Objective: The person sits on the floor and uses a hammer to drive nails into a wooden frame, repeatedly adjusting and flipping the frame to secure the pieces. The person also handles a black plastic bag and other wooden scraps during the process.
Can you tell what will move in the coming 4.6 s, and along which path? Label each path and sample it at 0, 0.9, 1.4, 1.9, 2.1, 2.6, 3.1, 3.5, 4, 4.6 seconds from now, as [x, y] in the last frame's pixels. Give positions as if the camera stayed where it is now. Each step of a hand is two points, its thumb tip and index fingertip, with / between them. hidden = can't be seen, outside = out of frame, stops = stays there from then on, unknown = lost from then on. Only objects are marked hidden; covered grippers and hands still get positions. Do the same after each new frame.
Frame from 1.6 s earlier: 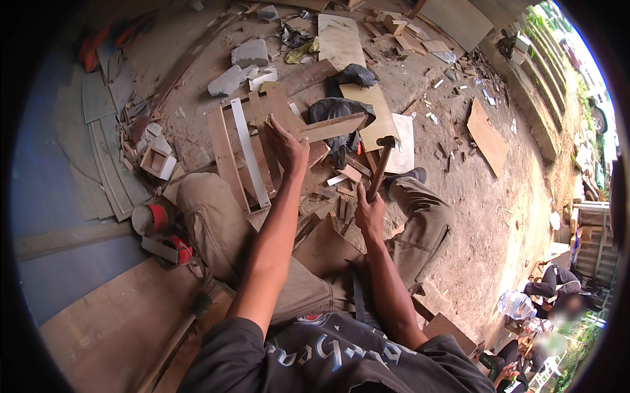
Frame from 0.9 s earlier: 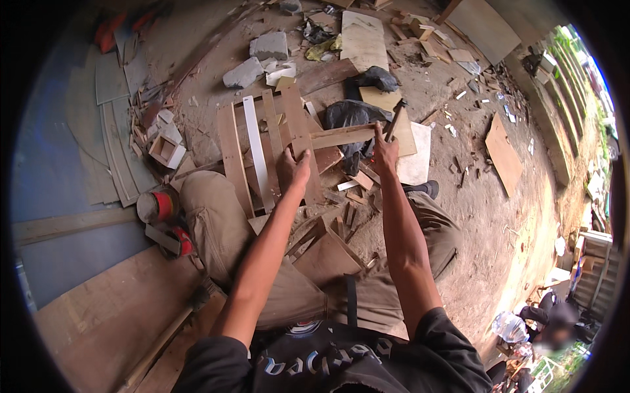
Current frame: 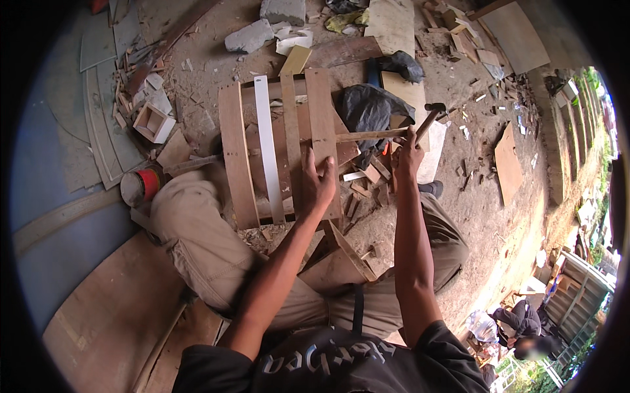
claw hammer with wooden handle: [424, 128] [433, 143] [375, 173] [337, 164] [360, 171] [384, 158] [422, 117] [428, 120] [423, 122] [341, 169]
left hand: [334, 159]/[309, 149] [331, 157]/[314, 146] [324, 150]/[311, 137] [320, 153]/[312, 137] [317, 153]/[310, 139] [322, 151]/[310, 138] [324, 149]/[307, 137] [323, 149]/[306, 139] [324, 149]/[305, 136] [295, 154]/[277, 136]
right hand: [411, 128]/[398, 141] [421, 148]/[406, 157] [370, 201]/[358, 211] [350, 191]/[345, 201] [359, 209]/[349, 210] [372, 180]/[374, 190] [408, 126]/[405, 131] [410, 130]/[407, 140] [409, 134]/[407, 141] [341, 202]/[345, 201]

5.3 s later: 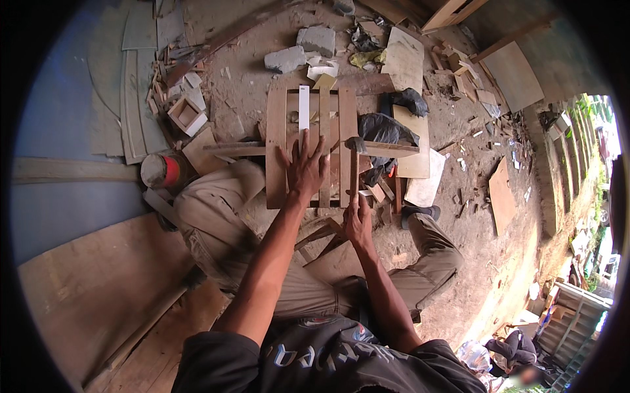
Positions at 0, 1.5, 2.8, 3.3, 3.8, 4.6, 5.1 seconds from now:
claw hammer with wooden handle: [354, 173] [371, 166] [367, 176] [357, 166] [386, 175] [358, 166] [399, 176]
left hand: [326, 157]/[321, 136] [323, 156]/[314, 157] stops
right hand: [355, 197]/[346, 196] [361, 194]/[350, 203] [357, 193]/[350, 205] [356, 190]/[346, 207] [366, 196]/[354, 204] [357, 190]/[350, 207] [371, 194]/[358, 203]

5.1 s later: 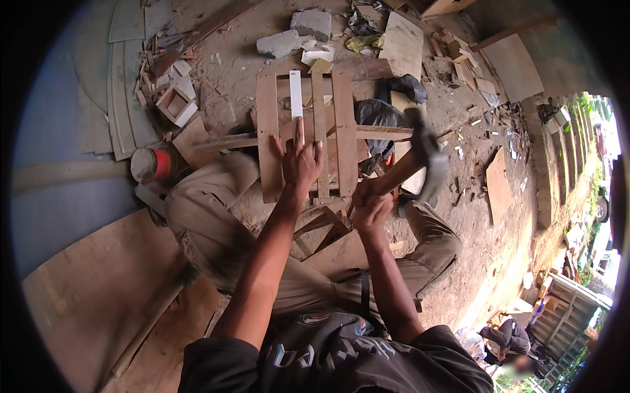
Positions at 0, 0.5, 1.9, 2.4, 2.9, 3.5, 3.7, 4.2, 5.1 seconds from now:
claw hammer with wooden handle: [402, 170] [350, 158] [353, 150] [355, 149] [341, 149] [347, 148] [370, 136] [353, 149] [341, 146]
right hand: [373, 189]/[357, 197] [352, 185]/[344, 203] [350, 174]/[346, 195] [354, 177]/[348, 197] [344, 175]/[338, 192] [344, 177]/[339, 193] [358, 171]/[346, 187] [350, 177]/[344, 194] [350, 170]/[349, 190]

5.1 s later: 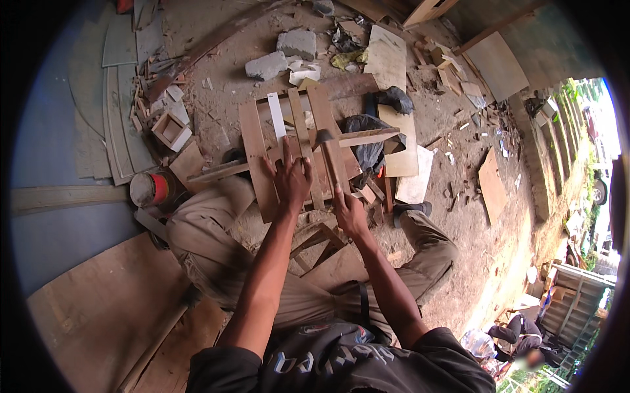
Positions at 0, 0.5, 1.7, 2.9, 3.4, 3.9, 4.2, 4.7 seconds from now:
claw hammer with wooden handle: [331, 165] [354, 160] [347, 156] [345, 144] [349, 154] [337, 159] [343, 149] [334, 158]

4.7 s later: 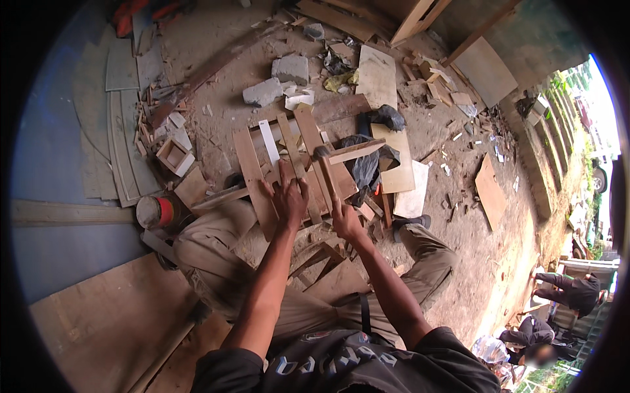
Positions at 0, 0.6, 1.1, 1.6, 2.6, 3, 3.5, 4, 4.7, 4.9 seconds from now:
claw hammer with wooden handle: [328, 178] [331, 163] [341, 165] [327, 176] [333, 178] [372, 213] [357, 226] [353, 220] [360, 218] [361, 221]
left hand: [301, 180]/[295, 182] [299, 177]/[293, 179] [300, 180]/[293, 181] [294, 188]/[285, 177] [263, 186]/[261, 195] [259, 186]/[248, 191] [257, 187]/[249, 193] [258, 187]/[250, 192] [318, 206]/[307, 181] [328, 219]/[328, 182]
right hand: [337, 196]/[339, 215] [340, 189]/[341, 212] [343, 190]/[342, 213] [328, 201]/[334, 209] [335, 204]/[342, 209] [372, 235]/[369, 241] [357, 252]/[361, 254] [359, 247]/[366, 251] stops

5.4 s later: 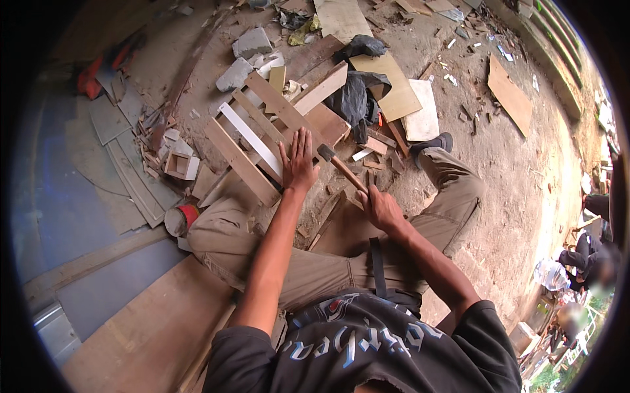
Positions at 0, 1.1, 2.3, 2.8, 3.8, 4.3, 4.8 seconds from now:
claw hammer with wooden handle: [345, 171] [372, 148] [372, 149] [372, 150] [316, 93] [358, 81] [363, 112]
slatted wooden frame: [266, 136] [265, 134] [277, 132] [275, 134] [269, 134] [264, 103] [294, 129]
left hand: [318, 165]/[308, 130] [316, 147]/[299, 127] [313, 99]/[297, 124] [322, 116]/[317, 120] [245, 160]/[257, 171] [215, 164]/[232, 148] [243, 170]/[247, 157]
right hand: [360, 194]/[371, 194] [370, 171]/[381, 178] [362, 167]/[370, 188] [363, 168]/[372, 189] [319, 119]/[327, 117] [340, 102]/[337, 102] [349, 132]/[345, 132]

